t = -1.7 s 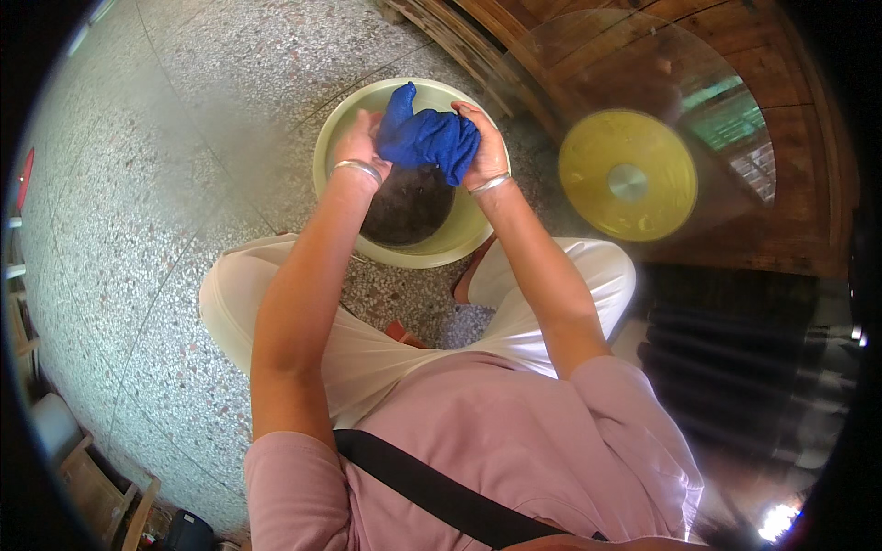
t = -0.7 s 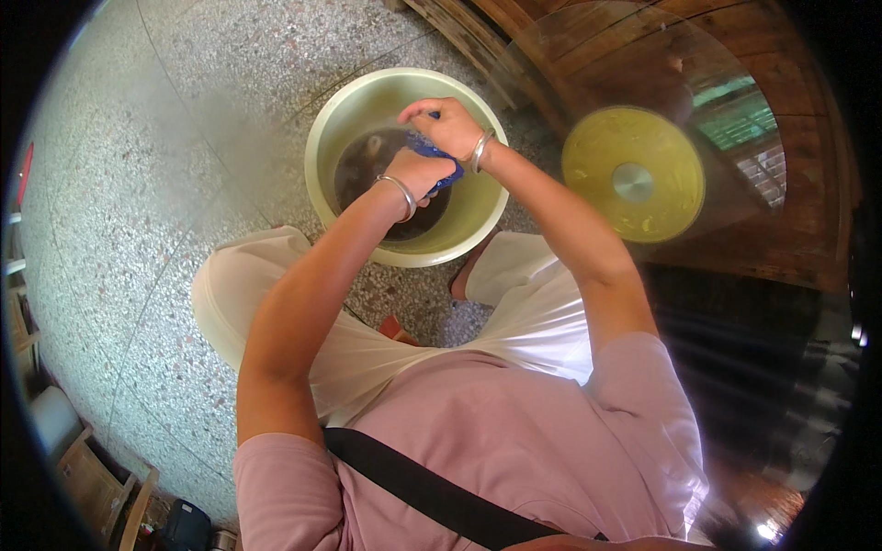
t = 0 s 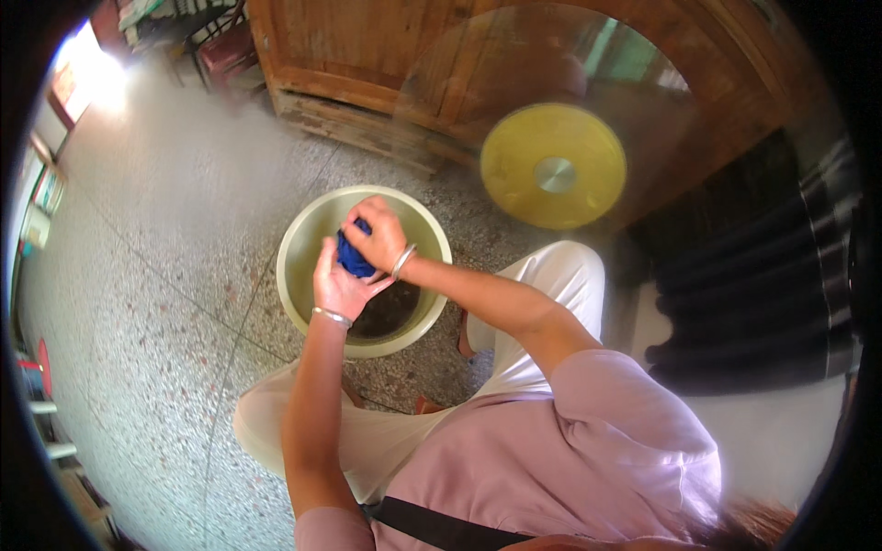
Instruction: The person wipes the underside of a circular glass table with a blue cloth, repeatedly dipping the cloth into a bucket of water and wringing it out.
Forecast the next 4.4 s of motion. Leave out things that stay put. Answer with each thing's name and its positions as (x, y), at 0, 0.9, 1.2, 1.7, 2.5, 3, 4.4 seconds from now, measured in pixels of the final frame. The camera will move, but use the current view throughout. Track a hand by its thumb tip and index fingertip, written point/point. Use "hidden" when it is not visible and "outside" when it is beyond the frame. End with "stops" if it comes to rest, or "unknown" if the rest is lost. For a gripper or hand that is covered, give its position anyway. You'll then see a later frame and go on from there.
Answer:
blue cloth: (353, 252) (347, 275) (358, 281) (362, 249) (351, 207) (307, 216) (564, 197)
left hand: (326, 241)/(360, 236) (327, 234)/(330, 246) (342, 238)/(341, 249) (338, 231)/(314, 226) (330, 212)/(329, 211) (284, 209)/(307, 195) (502, 122)/(506, 122)
right hand: (346, 227)/(353, 221) (341, 245)/(335, 254) (344, 252)/(340, 265) (374, 222)/(369, 227) (347, 191)/(342, 181) (308, 233)/(321, 207) (658, 147)/(657, 139)

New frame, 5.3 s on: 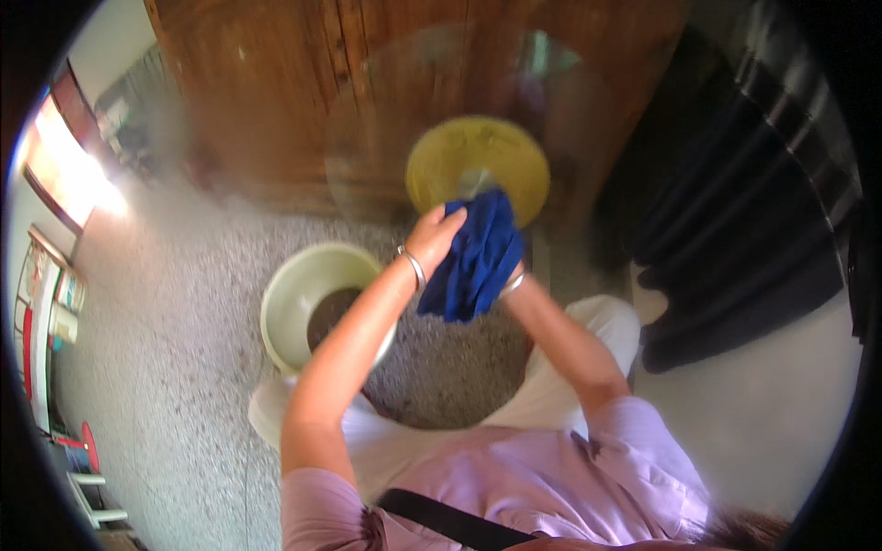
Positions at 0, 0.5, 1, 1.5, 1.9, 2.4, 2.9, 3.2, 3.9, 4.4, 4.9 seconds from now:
blue cloth: (474, 256) (497, 247) (487, 242) (480, 249) (491, 241) (531, 237) (533, 115) (528, 110) (549, 107) (542, 117) (551, 116)
pale green plastic bucket: (328, 309) (327, 321) (322, 318) (321, 317) (301, 309) (293, 304) stops
left hand: (460, 212)/(468, 213) (396, 320)/(372, 289) (383, 321)/(364, 290) (381, 329)/(365, 297) (353, 319)/(339, 290) (336, 299)/(315, 275) (437, 199)/(418, 170) (460, 189)/(445, 147) (465, 193)/(448, 144) unknown
right hand: (485, 229)/(462, 214) (483, 235)/(484, 218) (468, 231)/(469, 219) (468, 224)/(458, 215) (471, 231)/(477, 222) (526, 210)/(527, 196) (514, 98)/(525, 71) (507, 97)/(518, 69) (535, 102)/(543, 74) (527, 117)/(530, 88) (543, 104)/(559, 86)

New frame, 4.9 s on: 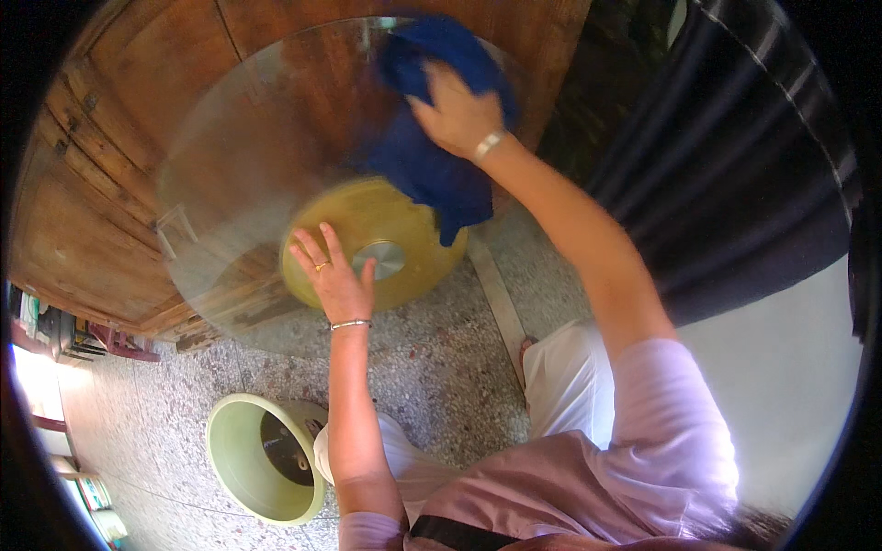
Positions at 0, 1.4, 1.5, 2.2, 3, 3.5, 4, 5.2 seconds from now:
blue cloth: (440, 117) (375, 161) (402, 178) (423, 191) (428, 204) (415, 195) (320, 190) (362, 201)
left hand: (372, 262)/(325, 222) (376, 263)/(333, 218) (372, 261)/(330, 217) (375, 259)/(326, 218) (380, 256)/(333, 212) (371, 253)/(332, 219) (365, 249)/(342, 226) (371, 262)/(353, 237)
right hand: (422, 106)/(435, 67) (361, 190)/(361, 167) (384, 200)/(381, 175) (401, 207)/(384, 178) (411, 210)/(392, 186) (399, 203)/(381, 183) (325, 225)/(322, 211) (349, 213)/(334, 200)

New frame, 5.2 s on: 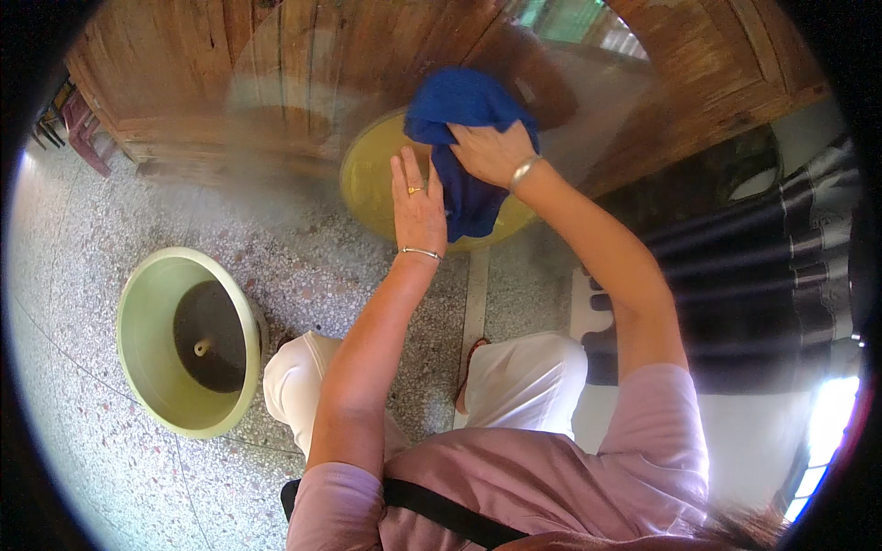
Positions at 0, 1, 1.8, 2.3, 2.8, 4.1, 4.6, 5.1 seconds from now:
blue cloth: (469, 138) (463, 148) outside (386, 144) (370, 125) (374, 74) (376, 86) (366, 63)
left hand: (428, 194)/(429, 161) (435, 205)/(432, 166) (392, 11)/outside (394, 152)/(418, 119) (376, 126)/(400, 93) (390, 76)/(403, 38) (376, 88)/(393, 51) (370, 62)/(374, 22)
right hand: (449, 139)/(441, 119) (441, 138)/(448, 120) (517, 71)/(515, 27) stops

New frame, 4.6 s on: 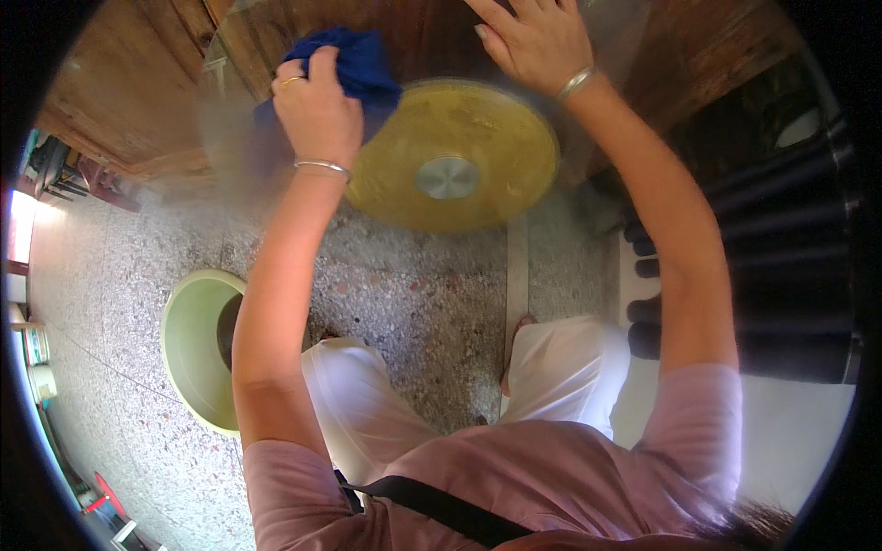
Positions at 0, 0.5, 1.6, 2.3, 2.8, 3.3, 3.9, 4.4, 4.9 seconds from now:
blue cloth: (339, 85) (320, 67) (377, 125) (368, 39) (252, 151) (263, 67) (269, 86) (273, 184) (306, 225)
left hand: (342, 87)/(345, 47) (327, 64)/(313, 25) (388, 115)/(397, 102) outside (239, 134)/(209, 148) (290, 11)/outside (308, 51)/(285, 22) (260, 186)/(243, 202) (285, 227)/(277, 238)
right hand: (489, 27)/outside (491, 29)/outside (512, 13)/outside (516, 15)/outside (509, 12)/outside (518, 16)/outside (520, 16)/outside (515, 8)/outside (514, 8)/outside

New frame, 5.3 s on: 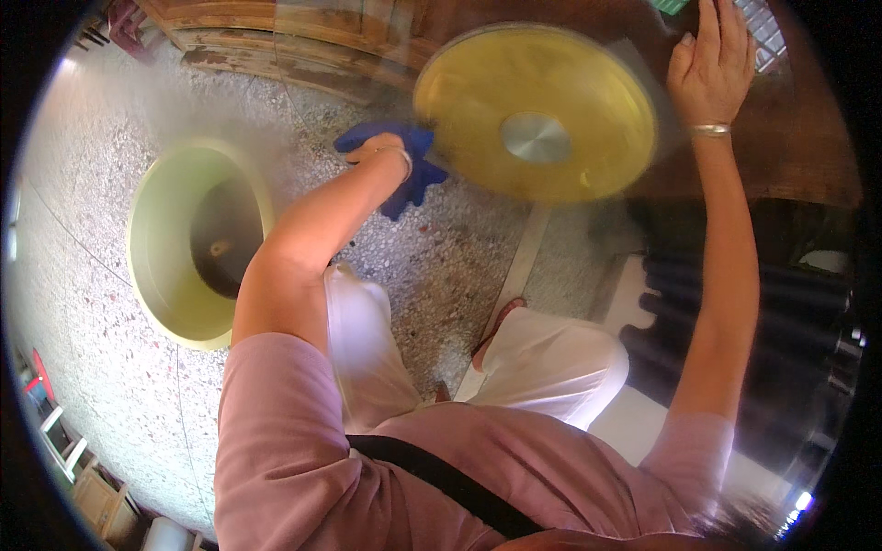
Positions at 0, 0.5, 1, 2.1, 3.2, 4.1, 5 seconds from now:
blue cloth: (398, 161) (432, 57) (512, 170) (717, 54) (713, 181) (713, 153) (740, 209)
round glass tabletop with yellow center: (536, 135) (536, 135) (536, 135) (536, 135) (536, 135) (540, 139) (588, 190)
left hand: (368, 135)/(356, 150) outside (497, 83)/(532, 88) outside outside outside (775, 79)/(780, 53)
right hand: (698, 33)/outside (693, 37)/outside (507, 165)/(561, 66) (698, 42)/(716, 10) (706, 156)/(738, 157) (752, 129)/(751, 118) (783, 168)/(775, 143)

